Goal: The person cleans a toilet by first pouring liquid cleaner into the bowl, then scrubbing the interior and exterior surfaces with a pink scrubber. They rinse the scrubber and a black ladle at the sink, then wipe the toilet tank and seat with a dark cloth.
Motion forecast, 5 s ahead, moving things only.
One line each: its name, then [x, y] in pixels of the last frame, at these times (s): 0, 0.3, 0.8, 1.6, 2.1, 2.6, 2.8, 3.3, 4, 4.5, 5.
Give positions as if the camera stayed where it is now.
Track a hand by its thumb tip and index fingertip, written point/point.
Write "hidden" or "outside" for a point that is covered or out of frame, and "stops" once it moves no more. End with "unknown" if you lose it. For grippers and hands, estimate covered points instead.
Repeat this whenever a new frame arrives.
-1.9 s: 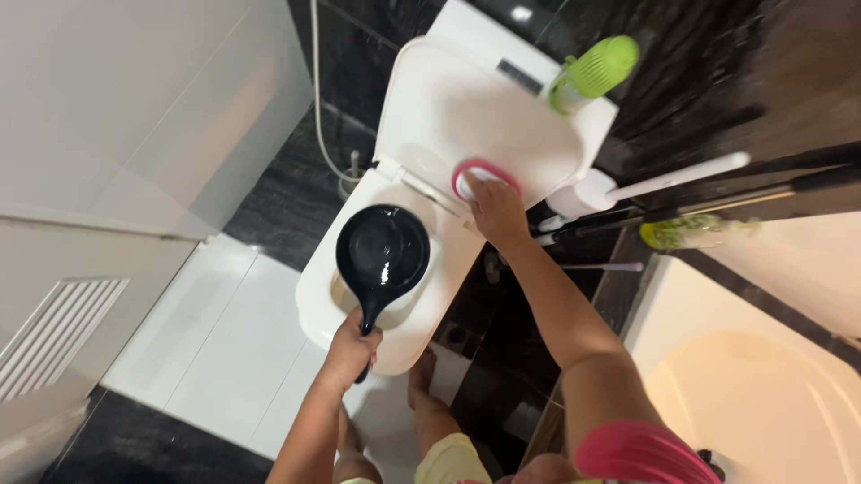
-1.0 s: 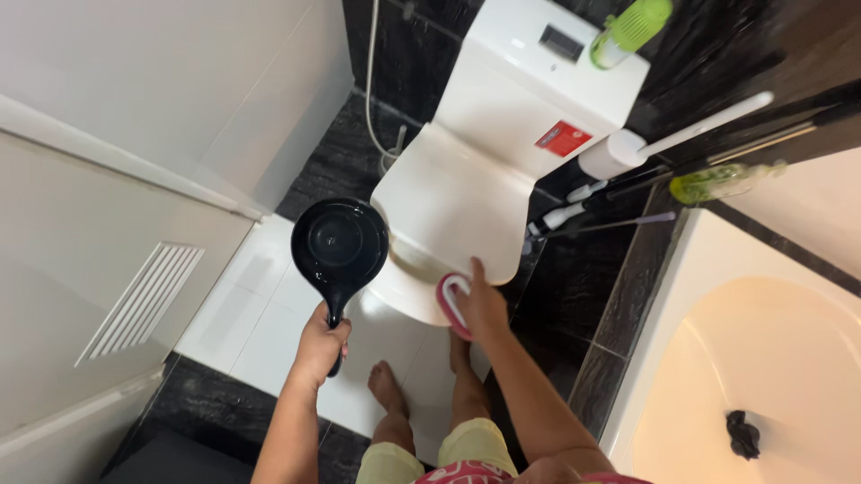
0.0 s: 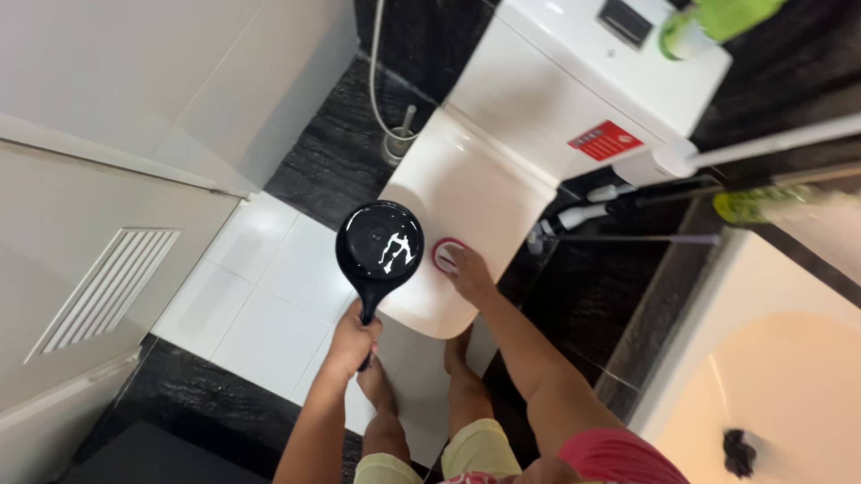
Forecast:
black ladle: [378, 251] [355, 256] [325, 275] [376, 239] [409, 223] [417, 214] [419, 215] [447, 210] [462, 169] [487, 124] [510, 95]
pink scrubber with white handle: [452, 257] [448, 167] [426, 170] [497, 250] [455, 146] [465, 117] [512, 157] [518, 191] [573, 9] outside [654, 69]
left hand: [378, 322]/[379, 307] [373, 322]/[371, 310] [364, 332]/[361, 333] [394, 303]/[391, 303] [423, 287]/[419, 288] [431, 279]/[428, 272] [431, 277]/[428, 276] [450, 283]/[446, 276] [448, 272]/[445, 248] [451, 237]/[452, 219] [464, 216]/[458, 209]
right hand: [446, 267]/[443, 249] [446, 182]/[450, 163] [426, 185]/[425, 164] [492, 264]/[493, 243] [456, 169]/[454, 143] [460, 132]/[467, 107] [500, 157]/[505, 145] [508, 207]/[520, 177] [552, 44]/outside outside [625, 100]/[669, 67]

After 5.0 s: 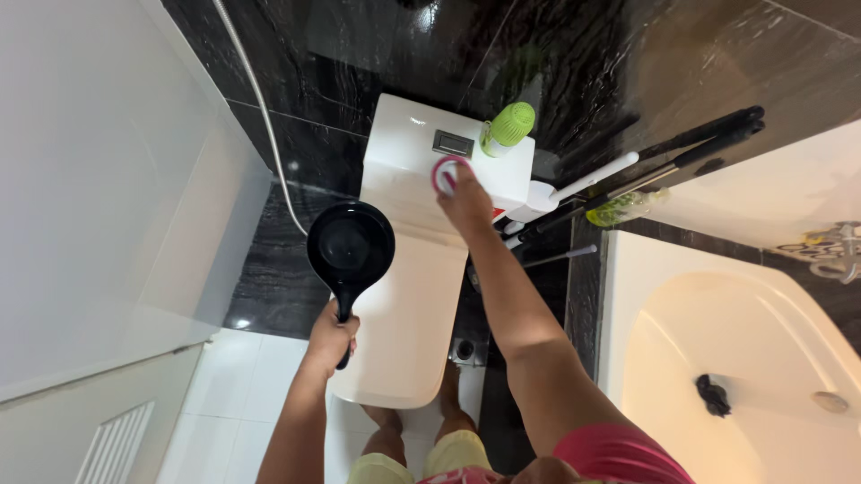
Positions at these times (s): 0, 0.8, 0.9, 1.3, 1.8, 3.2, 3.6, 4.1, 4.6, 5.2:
black ladle: [350, 253] [374, 298] [372, 300] [396, 293] stops
pink scrubber with white handle: [452, 177] [502, 190] [523, 176] [523, 173] [540, 175] [415, 161] [440, 166] [500, 152] [474, 142] [562, 194]
green-capped bottle: [507, 129] [507, 129] [507, 129] [507, 129] [507, 136] [370, 155] [402, 91] [388, 202] [553, 294] [606, 312]
left hand: [360, 319]/[356, 315] [387, 344]/[386, 340] [385, 347]/[382, 338] [394, 289]/[364, 290] [534, 145]/[503, 109] [407, 162]/[357, 134] [431, 108]/[390, 66] [418, 207]/[393, 176] [564, 299]/[562, 277] [605, 300]/[611, 279]
right hand: [444, 200]/[461, 173] [498, 201]/[513, 170] [509, 193]/[525, 167] [515, 196]/[524, 166] [533, 187]/[540, 157] [417, 180]/[420, 149] [434, 184]/[436, 161] [485, 166]/[499, 141] [461, 160]/[481, 134] [563, 200]/[564, 176]

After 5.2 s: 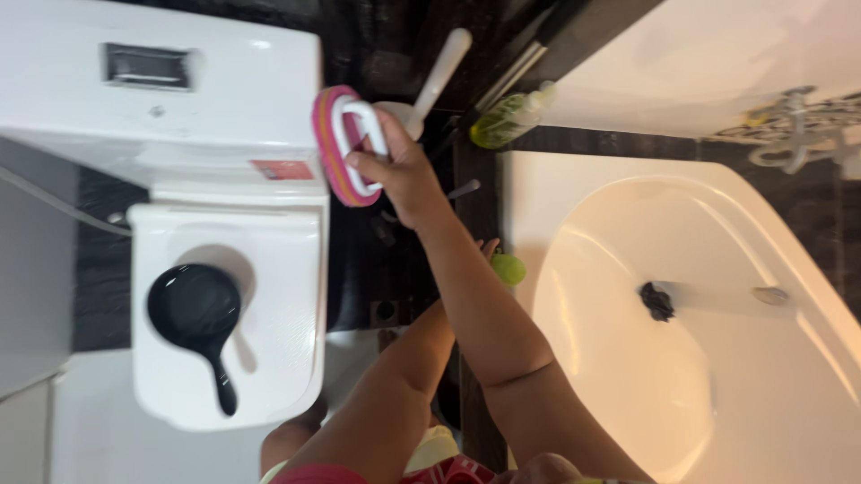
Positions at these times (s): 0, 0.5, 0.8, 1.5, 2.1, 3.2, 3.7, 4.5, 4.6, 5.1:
pink scrubber with white handle: [350, 145] [103, 150] [214, 210] [107, 182] [271, 182] [343, 109] [218, 236] outside outside [64, 124]
left hand: [490, 266]/[492, 237] [160, 307]/[130, 296] outside [39, 357]/[12, 349] [164, 177]/[130, 146] [242, 94]/[216, 51] [235, 270]/[228, 250] outside outside [67, 130]/[58, 107]
right hand: [347, 157]/[351, 112] [148, 175]/[116, 126] [229, 230]/[194, 214] [169, 223]/[147, 210] [275, 208]/[264, 194] [353, 113]/[351, 109] [265, 234]/[258, 233] [176, 103]/[170, 63] [179, 103]/[185, 63] [159, 101]/[170, 68]

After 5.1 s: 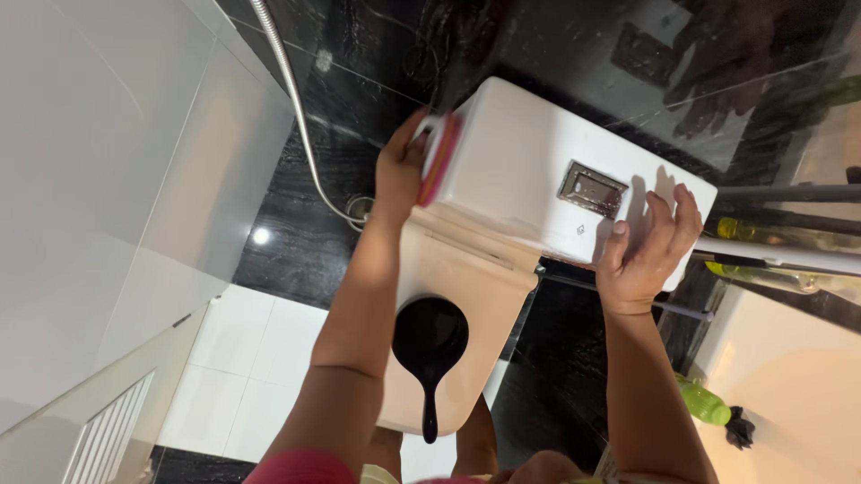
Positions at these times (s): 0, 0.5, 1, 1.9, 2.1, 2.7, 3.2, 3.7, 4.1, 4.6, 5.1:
pink scrubber with white handle: [437, 157] [410, 180] [422, 204] [439, 366] [432, 375] outside hidden hidden hidden hidden hidden
left hand: [416, 151]/[417, 129] [395, 168]/[398, 148] [398, 186]/[400, 155] [423, 350]/[418, 322] [426, 366]/[416, 336] outside outside outside outside outside outside
right hand: [623, 219]/[652, 198] [624, 221]/[649, 198] [624, 220]/[646, 199] [616, 219]/[634, 202] [606, 214]/[621, 194] outside outside outside outside outside outside

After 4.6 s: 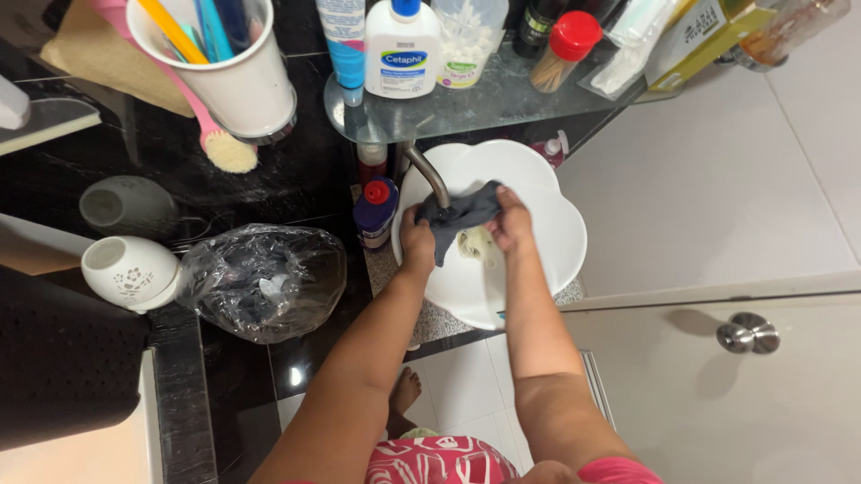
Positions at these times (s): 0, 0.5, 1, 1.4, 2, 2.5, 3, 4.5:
dark gray cloth: [457, 215] [473, 215] [496, 217] [484, 214] [457, 204] [461, 222] [468, 220] [478, 187]
left hand: [425, 221]/[423, 205] [454, 218]/[446, 213] [475, 237]/[462, 203] [467, 235]/[449, 210] [428, 188]/[444, 184] [468, 202]/[455, 189] [483, 240]/[479, 235] [443, 178]/[446, 176]
right hand: [502, 189]/[492, 188] [490, 183]/[478, 180] [517, 183]/[499, 173] [516, 192]/[503, 186] [480, 185]/[476, 178] [469, 188]/[465, 191] [460, 208]/[457, 197] [508, 169]/[503, 165]

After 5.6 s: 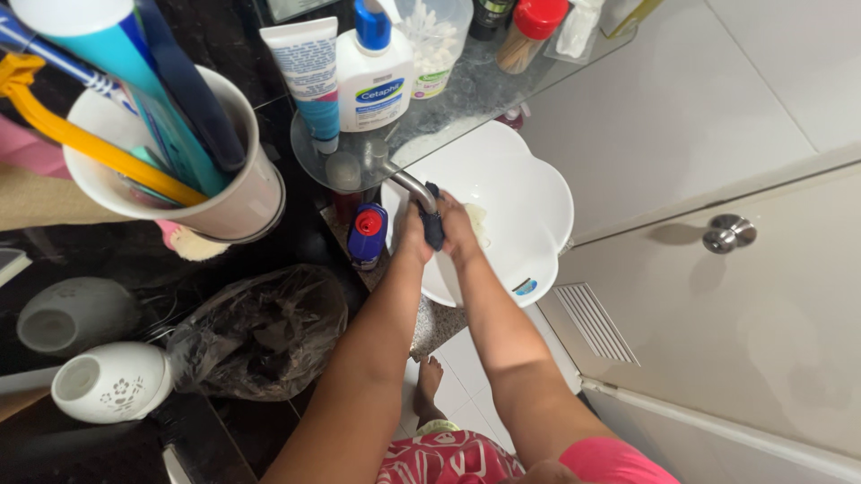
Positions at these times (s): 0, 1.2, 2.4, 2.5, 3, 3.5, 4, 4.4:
dark gray cloth: [430, 219] [447, 215] [434, 200] [422, 223] [421, 228] [415, 233] [402, 238] [409, 223]
left hand: [414, 195]/[424, 195] [458, 225]/[454, 216] [391, 192]/[397, 193] [395, 193]/[407, 195] [406, 215]/[412, 220] [401, 210]/[397, 201] [390, 209]/[401, 208] [398, 212]/[399, 211]
right hand: [434, 199]/[426, 191] [423, 175]/[424, 190] [455, 162]/[446, 160] [420, 188]/[415, 191] [417, 162]/[411, 182] [418, 229]/[415, 209] [410, 205]/[409, 221] [404, 185]/[396, 180]

